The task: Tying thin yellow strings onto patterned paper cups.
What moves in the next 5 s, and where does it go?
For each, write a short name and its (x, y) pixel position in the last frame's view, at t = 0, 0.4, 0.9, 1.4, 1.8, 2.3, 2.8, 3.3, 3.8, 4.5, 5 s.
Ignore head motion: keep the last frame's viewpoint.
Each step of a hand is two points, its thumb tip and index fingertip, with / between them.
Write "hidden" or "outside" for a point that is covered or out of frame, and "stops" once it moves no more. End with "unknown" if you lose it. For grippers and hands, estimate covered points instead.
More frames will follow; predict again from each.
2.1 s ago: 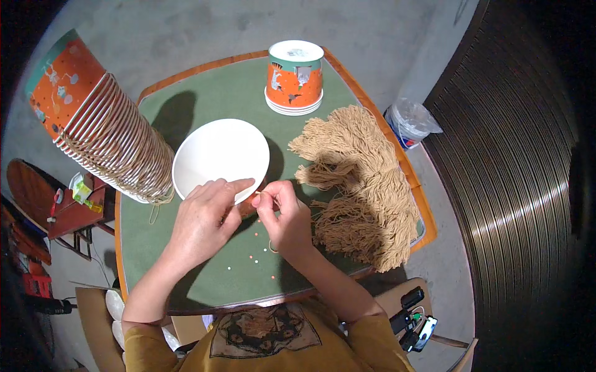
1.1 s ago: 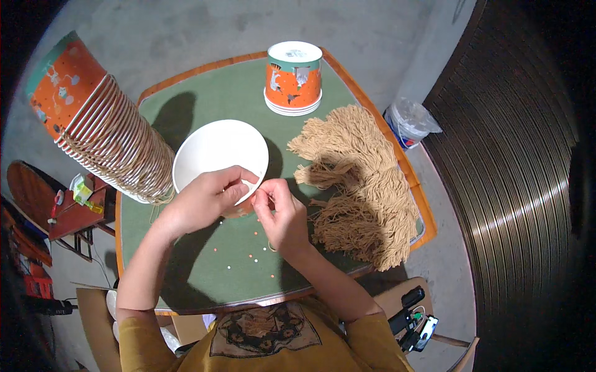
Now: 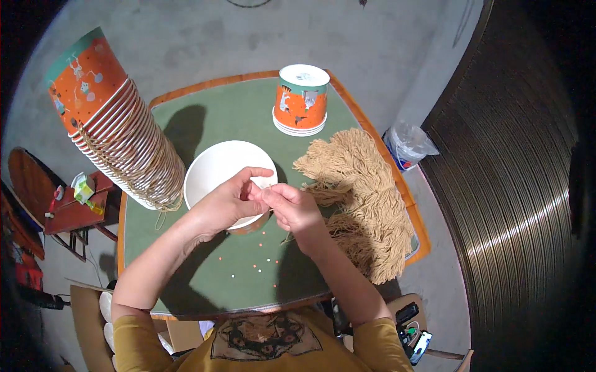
thin yellow string: (264, 190) (271, 193) (279, 189) (278, 189) (275, 195) (280, 206) (278, 203) (277, 204) (274, 206) (273, 202) (270, 206)
left hand: (268, 208)/(271, 178) (268, 195)/(269, 192) (274, 198)/(273, 202) (271, 197)/(274, 198) (268, 199)/(271, 189) (270, 201)/(273, 186) (267, 205)/(279, 185) (267, 208)/(286, 183) (268, 208)/(288, 179) (268, 212)/(277, 198) (266, 206)/(262, 201)
right hand: (264, 193)/(261, 202) (277, 184)/(270, 184) (292, 179)/(285, 175) (271, 210)/(276, 207) (278, 205)/(277, 197) (277, 214)/(283, 200) (276, 205)/(279, 203) (274, 210)/(281, 205) (280, 212)/(285, 207) (276, 208)/(281, 207) (271, 210)/(278, 205)

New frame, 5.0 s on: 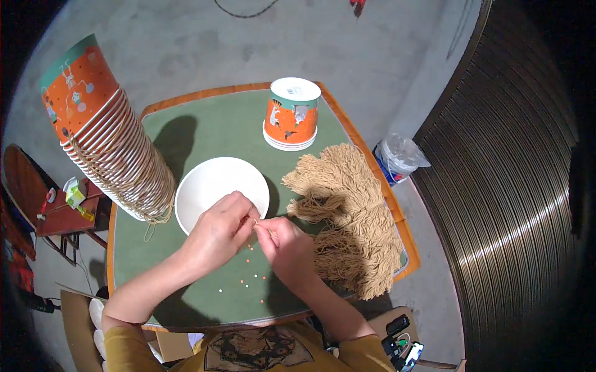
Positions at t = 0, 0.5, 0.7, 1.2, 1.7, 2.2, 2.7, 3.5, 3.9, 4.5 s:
thin yellow string: (256, 223) (258, 220) (261, 219) (262, 221) (265, 222) (262, 230) (251, 240) (223, 266) (224, 269) (228, 268)
left hand: (252, 223)/(248, 218) (253, 221)/(253, 207) (253, 222)/(256, 199) (258, 221)/(260, 197) (259, 225)/(266, 203) (256, 223)/(253, 218) (251, 228)/(253, 213) (215, 240)/(232, 238) (219, 238)/(230, 242) (222, 249)/(231, 249)
right hand: (258, 227)/(264, 222) (264, 224)/(266, 221) (268, 219)/(267, 217) (264, 225)/(268, 219) (271, 221)/(269, 221) (266, 236)/(268, 237) (251, 242)/(252, 244) (221, 292)/(213, 294) (222, 296)/(215, 298) (228, 297)/(220, 295)

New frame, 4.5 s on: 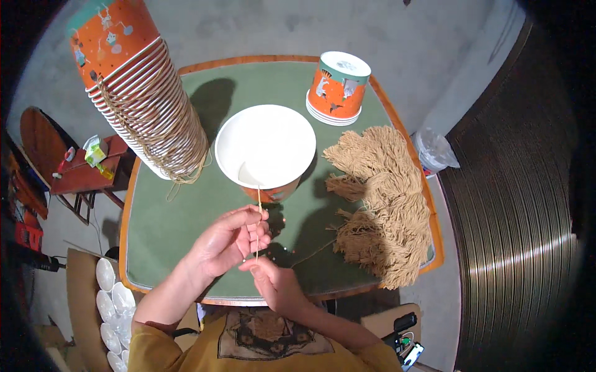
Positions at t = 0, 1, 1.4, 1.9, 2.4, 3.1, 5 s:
thin yellow string: (258, 237) (249, 239) (251, 261) (385, 202) (329, 161) (304, 202) (302, 170)
left hand: (255, 216)/(265, 217) (249, 186)/(254, 191) (263, 214)/(265, 213) (248, 155)/(229, 166) (220, 170)/(216, 160) (289, 237)/(280, 233) (275, 194)/(285, 183)
right hand: (253, 268)/(244, 265) (248, 279)/(241, 272) (250, 302)/(247, 283) (440, 225)/(417, 233) (348, 160)/(341, 154) (287, 251)/(284, 222) (282, 201)/(282, 200)

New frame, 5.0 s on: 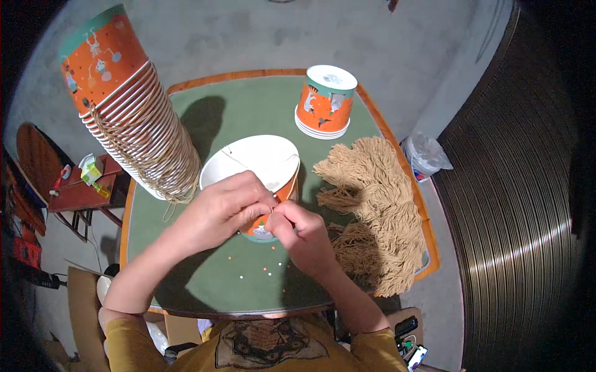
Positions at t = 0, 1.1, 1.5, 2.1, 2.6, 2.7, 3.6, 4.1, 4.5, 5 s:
orange patterned paper cup: (255, 179) (252, 184) (252, 184) (273, 183) stops
thin yellow string: (291, 189) (300, 181) (301, 184) (298, 211) (300, 194) (304, 193) (308, 197) (309, 190) (313, 194) (311, 200)
left hand: (266, 214)/(275, 203) (263, 212)/(271, 190) (268, 210)/(277, 199) (280, 198)/(276, 201) (289, 200)/(292, 195) (294, 203)/(295, 200) (303, 198)/(300, 203) (306, 206)/(306, 211) (303, 200)/(305, 205) (307, 206)/(308, 206)
right hand: (273, 220)/(274, 218) (281, 211)/(288, 211) (284, 213)/(288, 213) (308, 215)/(315, 204) (294, 211)/(298, 206) (294, 212)/(299, 206) (313, 199)/(308, 193) (322, 186)/(318, 178) (311, 215)/(317, 207) (304, 221)/(309, 215)

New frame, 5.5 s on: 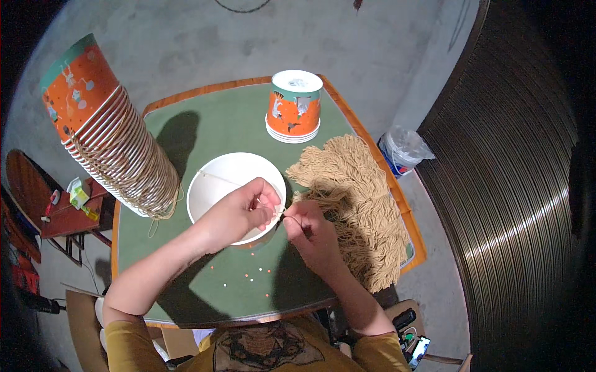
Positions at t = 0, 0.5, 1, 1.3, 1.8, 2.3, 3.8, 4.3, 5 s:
thin yellow string: (280, 211) (280, 223) (279, 218) (282, 221) (282, 223) (284, 223) (286, 222) (282, 216) (282, 226)
left hand: (272, 213)/(273, 207) (271, 220)/(277, 205) (273, 216)/(277, 207) (278, 222)/(281, 217) (277, 228)/(273, 227) (277, 231)/(278, 223) (275, 225)/(272, 213) (276, 223)/(271, 204) (274, 224)/(272, 206)

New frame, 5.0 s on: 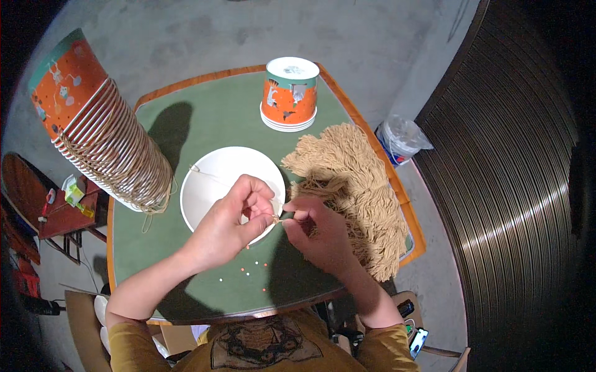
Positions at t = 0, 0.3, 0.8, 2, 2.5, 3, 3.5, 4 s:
left hand: (269, 217)/(267, 198) (270, 218)/(271, 197) (268, 221)/(269, 200) (273, 217)/(271, 196) (272, 218)/(272, 196) (270, 220)/(270, 197) (266, 223)/(271, 201) (268, 230)/(272, 213)
right hand: (288, 224)/(291, 208) (280, 226)/(289, 214) (278, 219)/(285, 214) (280, 229)/(289, 218) (279, 227)/(286, 215) (283, 222)/(285, 218) (282, 224)/(284, 222) (281, 227)/(283, 226)

